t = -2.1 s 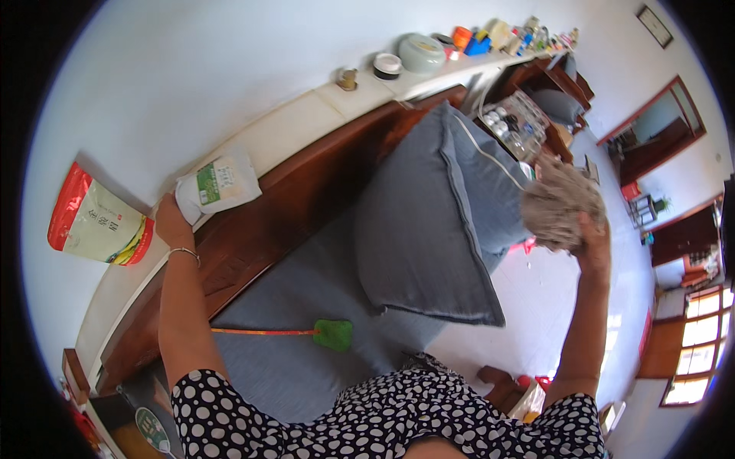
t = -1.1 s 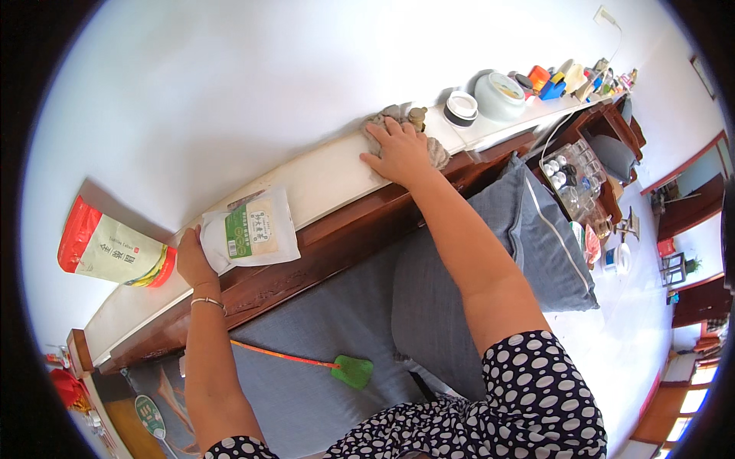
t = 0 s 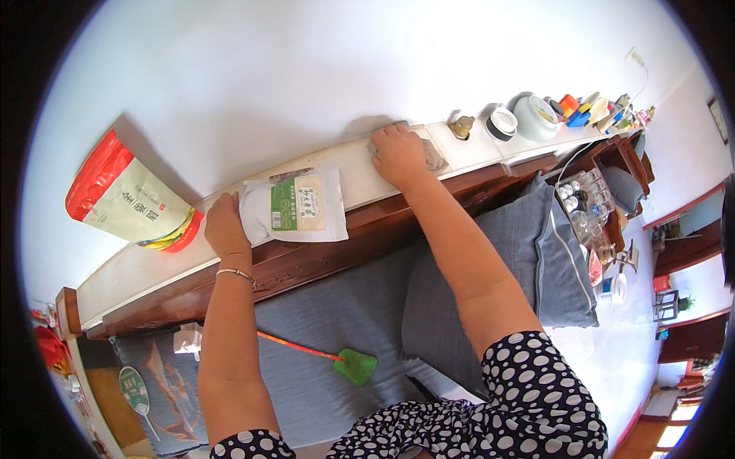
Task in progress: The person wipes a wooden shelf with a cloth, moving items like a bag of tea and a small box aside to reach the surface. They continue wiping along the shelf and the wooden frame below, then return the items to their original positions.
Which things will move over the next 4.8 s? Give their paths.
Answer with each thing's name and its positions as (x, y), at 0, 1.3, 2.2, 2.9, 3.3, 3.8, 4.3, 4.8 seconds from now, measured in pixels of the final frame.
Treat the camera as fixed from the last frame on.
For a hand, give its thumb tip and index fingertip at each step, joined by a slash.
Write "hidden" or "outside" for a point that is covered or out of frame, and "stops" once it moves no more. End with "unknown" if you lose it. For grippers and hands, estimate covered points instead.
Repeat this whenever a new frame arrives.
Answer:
grey-brown cleaning cloth: (411, 149) (419, 143) (381, 150) (400, 153) stops
right hand: (377, 153)/(378, 146) (415, 152)/(406, 140) (384, 168)/(380, 151) (384, 192)/(385, 189) (405, 212)/(408, 212) (582, 334)/(584, 334) (530, 409)/(533, 415) (570, 361)/(571, 371)

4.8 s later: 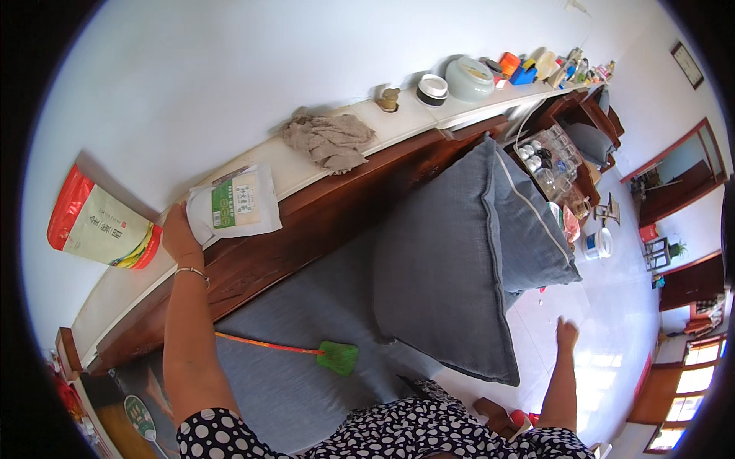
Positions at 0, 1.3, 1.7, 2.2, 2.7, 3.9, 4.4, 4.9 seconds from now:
grey-brown cleaning cloth: (328, 139) (371, 142) (438, 131) (378, 155) (398, 145) (321, 184) (379, 147) (337, 140)
right hand: (556, 320)/(560, 330) (372, 146)/(367, 133) (435, 129)/(437, 115) (375, 154)/(376, 138) (399, 150)/(392, 134) (318, 191)/(309, 173) (377, 151)/(372, 133) (367, 143)/(356, 123)

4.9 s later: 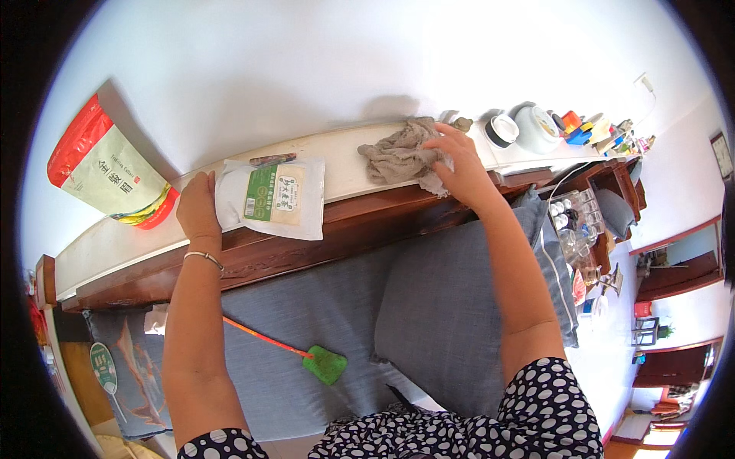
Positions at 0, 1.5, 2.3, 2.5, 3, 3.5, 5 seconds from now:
grey-brown cleaning cloth: (404, 155) (434, 152) (425, 159) (461, 166) (381, 184) (436, 174) (406, 190)
right hand: (433, 167)/(428, 143) (421, 151)/(428, 140) (414, 154)/(417, 139) (454, 159)/(460, 149) (376, 187)/(370, 173) (430, 176)/(427, 163) (411, 194)/(408, 180)

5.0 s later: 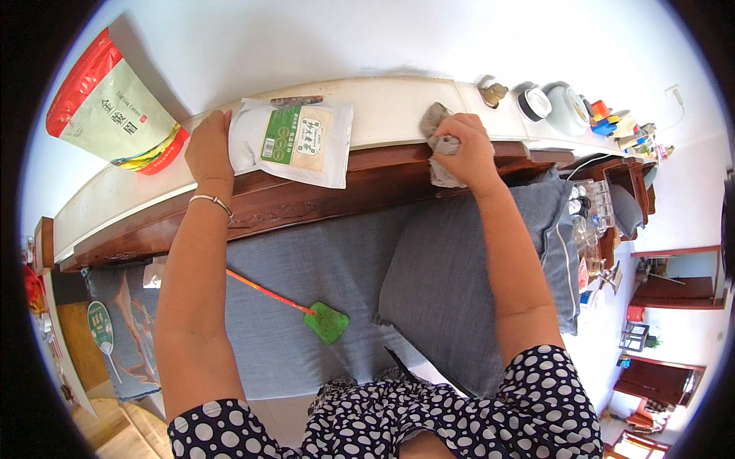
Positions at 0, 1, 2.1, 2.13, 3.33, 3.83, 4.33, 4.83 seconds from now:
grey-brown cleaning cloth: (446, 143) (388, 149) (427, 110) (437, 113) (382, 121) stops
white and green tea pouch: (293, 139) (293, 139) (293, 139) (293, 139) (299, 131) (385, 69) (482, 75) (487, 70)
left hand: (230, 115)/(221, 126) (230, 115)/(219, 128) (229, 117)/(218, 130) (228, 117)/(218, 130) (243, 110)/(237, 119) (238, 113)/(229, 125) (233, 115)/(225, 128) (229, 115)/(221, 130)
right hand: (440, 153)/(440, 138) (379, 155)/(379, 140) (410, 85)/(418, 76) (421, 88)/(431, 78) (340, 153)/(335, 166) (438, 40)/(440, 35) (517, 63)/(523, 58) (401, 99)/(424, 64)

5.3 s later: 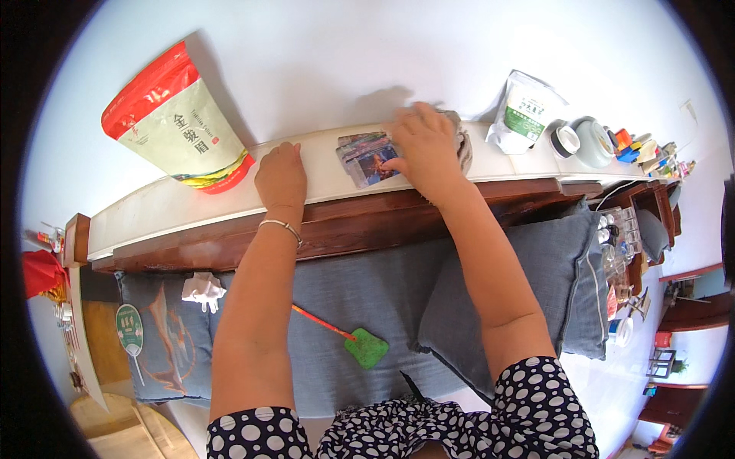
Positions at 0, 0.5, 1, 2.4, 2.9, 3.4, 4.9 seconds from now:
stack of picture cards: (367, 158) (367, 160) (362, 167) (338, 129) (348, 135) (490, 63) (562, 135)
right hand: (394, 158)/(392, 126) (382, 159)/(368, 134) (376, 174)/(362, 143) (350, 134)/(352, 126) (344, 144)/(348, 123) (486, 93)/(502, 73) (573, 139)/(583, 141)

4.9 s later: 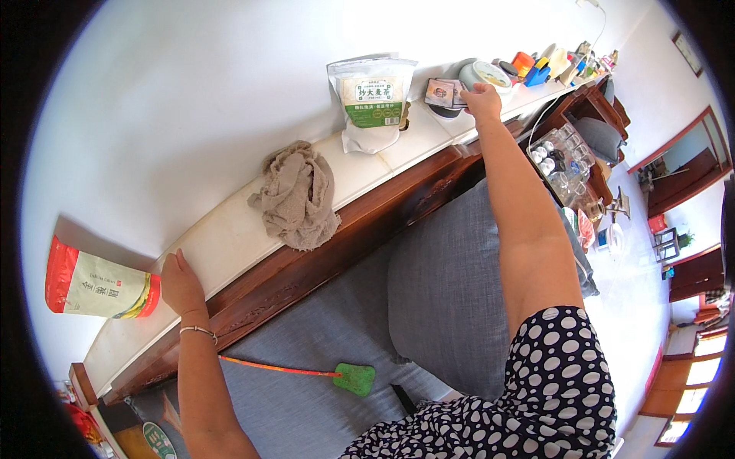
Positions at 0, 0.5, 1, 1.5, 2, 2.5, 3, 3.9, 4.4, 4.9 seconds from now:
grey-brown cleaning cloth: (296, 195) (296, 195) (296, 195) (296, 195) (296, 195) (296, 195) (254, 215) (259, 207) (284, 193) (279, 192)
right hand: (459, 92)/(473, 88) (432, 105)/(477, 89) (428, 104)/(468, 88) (431, 103)/(470, 82) (440, 101)/(474, 92) (349, 163)/(357, 129) (251, 233)/(244, 212) (252, 210)/(251, 187) (277, 202)/(278, 177) (267, 193)/(276, 169)

